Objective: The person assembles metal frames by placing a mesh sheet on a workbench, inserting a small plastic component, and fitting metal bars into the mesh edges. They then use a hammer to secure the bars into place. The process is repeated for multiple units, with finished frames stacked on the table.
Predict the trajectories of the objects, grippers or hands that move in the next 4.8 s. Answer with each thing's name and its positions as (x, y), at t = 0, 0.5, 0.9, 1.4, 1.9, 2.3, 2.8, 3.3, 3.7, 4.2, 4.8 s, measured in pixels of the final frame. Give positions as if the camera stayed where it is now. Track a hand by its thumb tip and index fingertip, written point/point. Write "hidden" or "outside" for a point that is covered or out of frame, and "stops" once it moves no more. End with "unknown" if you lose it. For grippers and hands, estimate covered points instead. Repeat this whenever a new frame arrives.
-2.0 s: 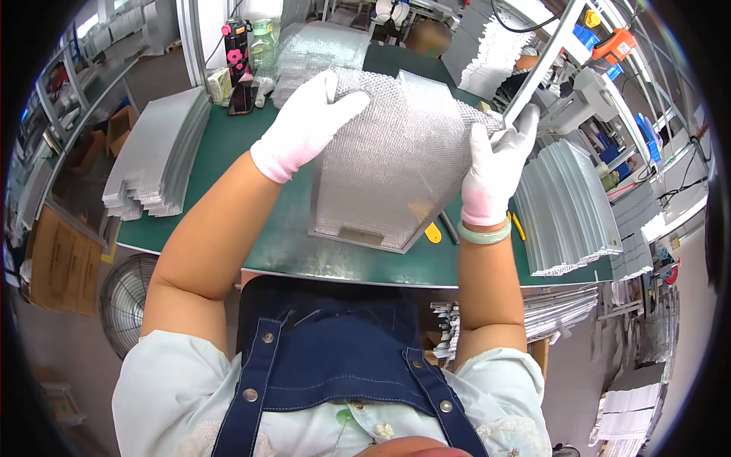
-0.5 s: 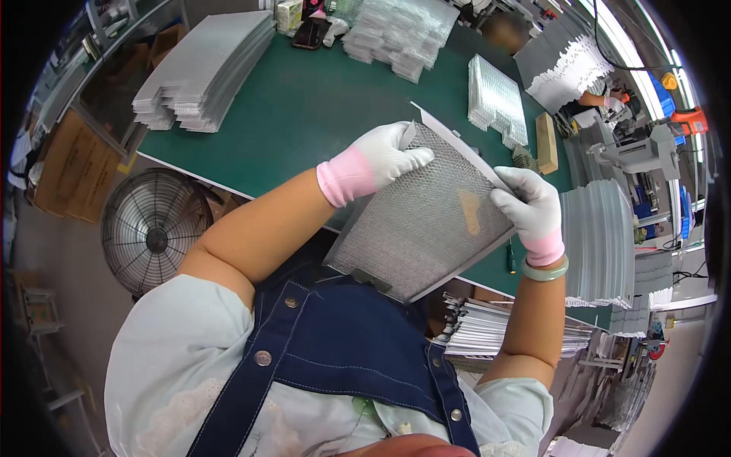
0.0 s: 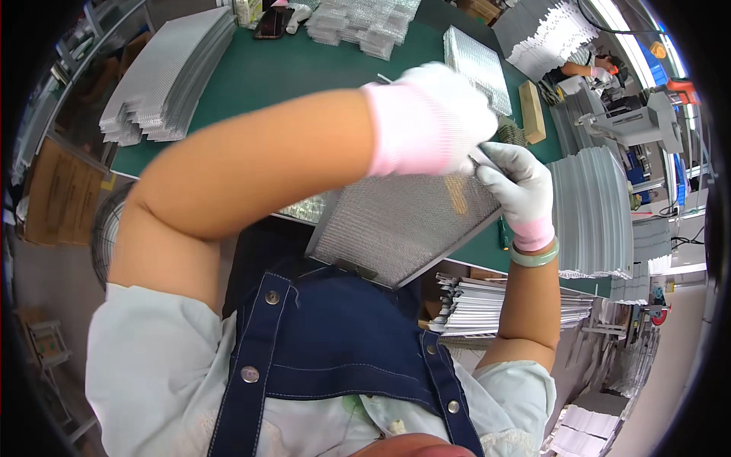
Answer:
metal-framed mesh filter: (400, 206) (399, 207) (400, 209) (386, 208) (390, 204) (390, 202) (389, 207) (390, 209) (449, 194) (406, 107) (416, 108)
small hammer with black grip: (454, 133) (454, 133) (454, 133) (454, 133) (454, 133) (454, 133) (454, 133) (454, 133) (454, 133) (454, 133) (537, 226)
left hand: (455, 159)/(457, 132) (432, 155)/(423, 142) (423, 159)/(412, 140) (406, 157)/(402, 136) (405, 128)/(391, 93) (407, 125)/(408, 83) (397, 152)/(411, 119) (400, 149)/(396, 109) (447, 152)/(450, 80) (465, 217)/(460, 175) (469, 222)/(468, 184)
right hand: (479, 171)/(480, 149) (464, 178)/(464, 155) (472, 180)/(471, 159) (452, 167)/(453, 148) (455, 152)/(466, 160) (458, 152)/(470, 163) (457, 162)/(467, 167) (442, 163)/(460, 149) (516, 169)/(522, 156) (450, 203)/(451, 183) (539, 244)/(547, 239)

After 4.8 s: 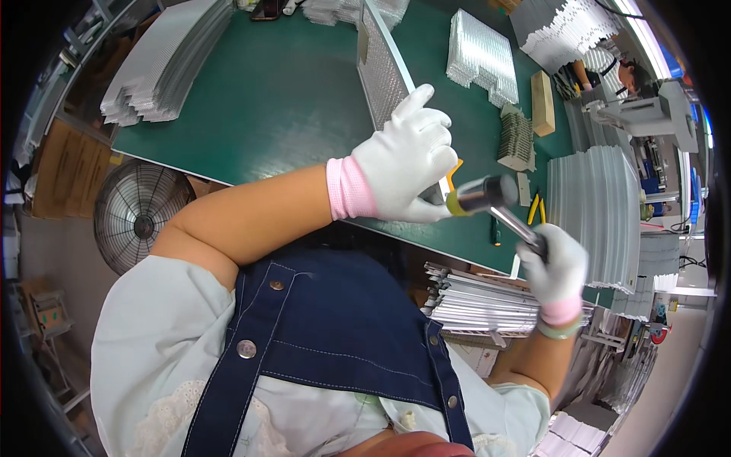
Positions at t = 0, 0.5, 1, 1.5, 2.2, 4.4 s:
metal-framed mesh filter: (386, 86) (385, 82) (408, 77) (412, 94) (419, 93) (406, 106)
small hammer with black grip: (512, 221) (497, 187) (473, 222) stops
gray and orange power screwdriver: (651, 114) (651, 114) (680, 128) (705, 246) (695, 244) (660, 240)
left hand: (442, 210)/(441, 168) (448, 201)/(445, 162) (457, 201)/(464, 166) (483, 199)/(476, 165) (487, 202)/(473, 173) (457, 203)/(461, 188)
right hand: (525, 242)/(535, 237) (499, 221)/(507, 219) (660, 107)/(669, 97) unknown

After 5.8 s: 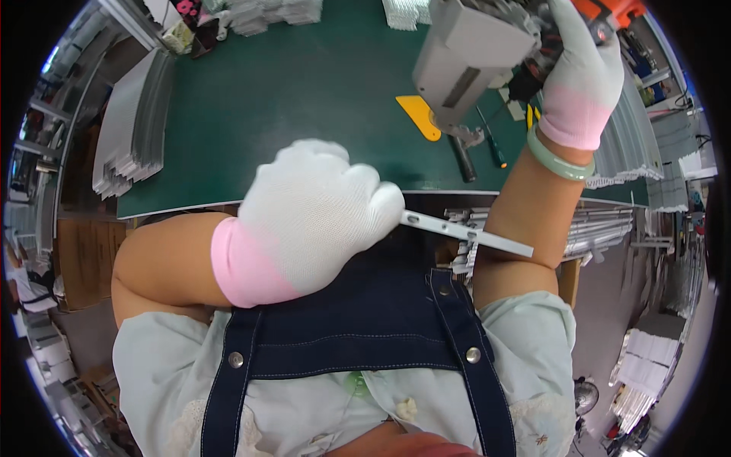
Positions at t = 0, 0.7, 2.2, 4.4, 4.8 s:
metal-framed mesh filter: (428, 224) (437, 218) (426, 186) (425, 173) (429, 178)
gray and orange power screwdriver: (485, 51) (462, 55) (592, 63) (617, 65) (529, 13)
left hand: (356, 224)/(367, 215) (383, 216)/(397, 202) (419, 158)/(400, 141) (403, 143)/(394, 124) (412, 146)/(396, 131)

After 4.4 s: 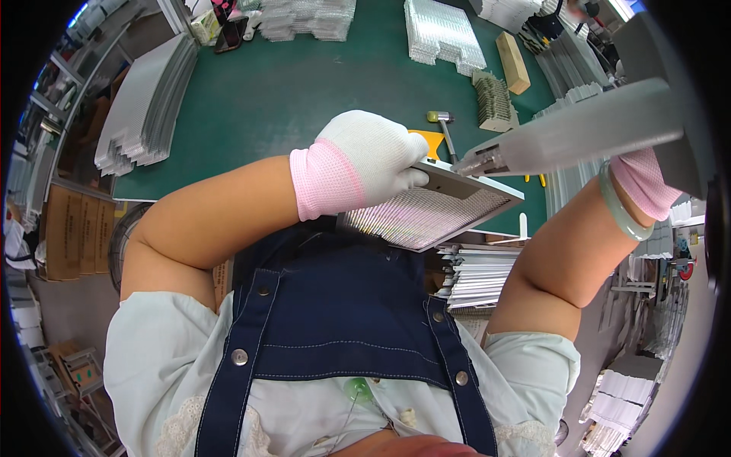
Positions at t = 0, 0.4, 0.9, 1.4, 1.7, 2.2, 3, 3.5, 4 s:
metal-framed mesh filter: (428, 208) (431, 212) (422, 210) (422, 210) (415, 205) (347, 80) (392, 132) (636, 180) (622, 156)
gray and orange power screwdriver: (617, 120) (541, 64) (513, 70) (542, 89) (480, 84) (611, 33) stops
left hand: (412, 178)/(406, 158) (420, 182)/(407, 165) (425, 178)/(407, 162) (423, 178)/(405, 160) (371, 180)/(381, 158) (226, 160)/(236, 134) (373, 230)/(384, 220) (309, 198)/(312, 180) (316, 200)/(317, 184)

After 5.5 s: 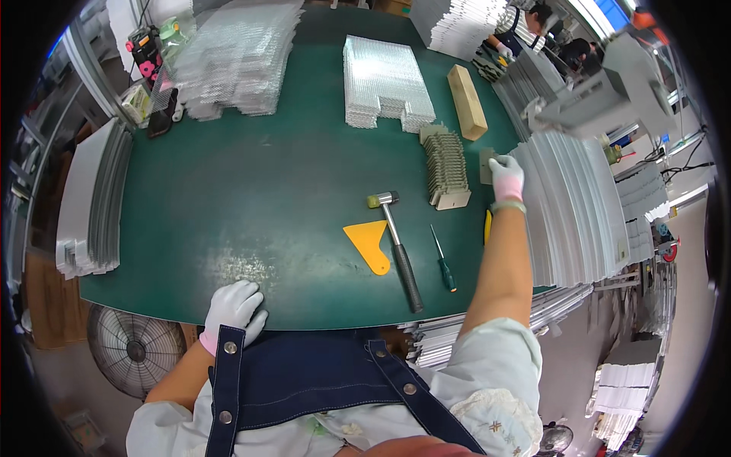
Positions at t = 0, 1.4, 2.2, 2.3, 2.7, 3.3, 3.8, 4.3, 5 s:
stack of gray plastic plates: (445, 167) (445, 198) (452, 207) stops
green-handled screwdriver: (443, 262) (443, 262) (438, 267) (427, 259) hidden hidden hidden hidden (406, 249)
fine notched mesh sheet: (82, 192) (82, 192) (82, 192) (82, 192) (82, 192) (90, 196) (75, 212) (240, 220) (262, 239)
coarse notched mesh sheet: (234, 48) (234, 48) (234, 48) (234, 48) (234, 48) (234, 48) (234, 48) (234, 48) (232, 14)
left hand: (261, 317)/(256, 303) (464, 177)/(452, 161) (248, 286)/(232, 251) (220, 292)/(201, 266) (218, 293)/(202, 272) (75, 242)/(70, 235) (47, 228)/(45, 222) (208, 314)/(191, 285) (166, 7)/(176, 1)
right hand: (485, 160)/(489, 159) (444, 233)/(453, 198) (437, 287)/(443, 268) (431, 278)/(433, 261) (396, 263)/(407, 243) (416, 260)/(429, 242) (418, 267)/(434, 251) (338, 265)/(350, 236) (289, 298)/(290, 267)

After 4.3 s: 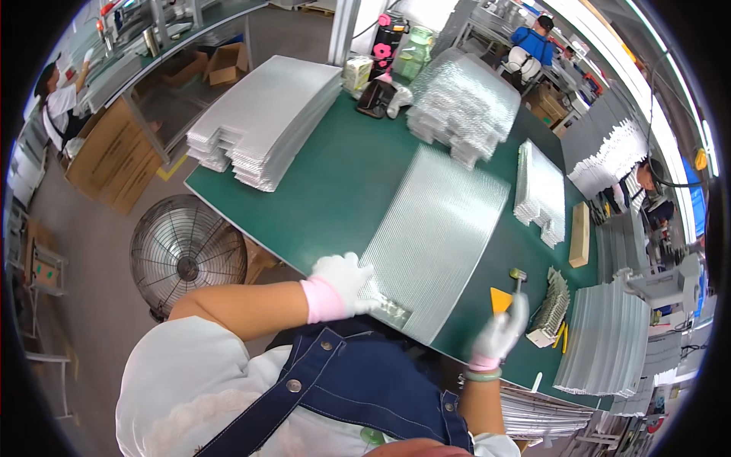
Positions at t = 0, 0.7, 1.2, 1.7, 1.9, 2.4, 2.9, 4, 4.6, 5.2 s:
fine notched mesh sheet: (434, 240) (425, 262) (427, 271) (427, 271) (427, 271) (435, 270) (438, 259) stops
coarse notched mesh sheet: (468, 97) (493, 78) (541, 185) (425, 279) (437, 260) (437, 264) (438, 256) (442, 252) stops
left hand: (371, 296)/(361, 262) (477, 37)/(477, 36) (478, 114)/(484, 113) (388, 267)/(375, 246) (409, 257)/(393, 238) (404, 267)/(389, 251) (400, 268)/(388, 252) (396, 269)/(413, 251) stops
right hand: (491, 313)/(507, 298) (427, 319)/(443, 297) (529, 318)/(519, 284) (435, 314)/(461, 305) (461, 282)/(484, 272) (461, 291)/(484, 280) (457, 292)/(481, 281) (533, 194)/(543, 204) (532, 194)/(543, 195) (550, 225)/(563, 230)

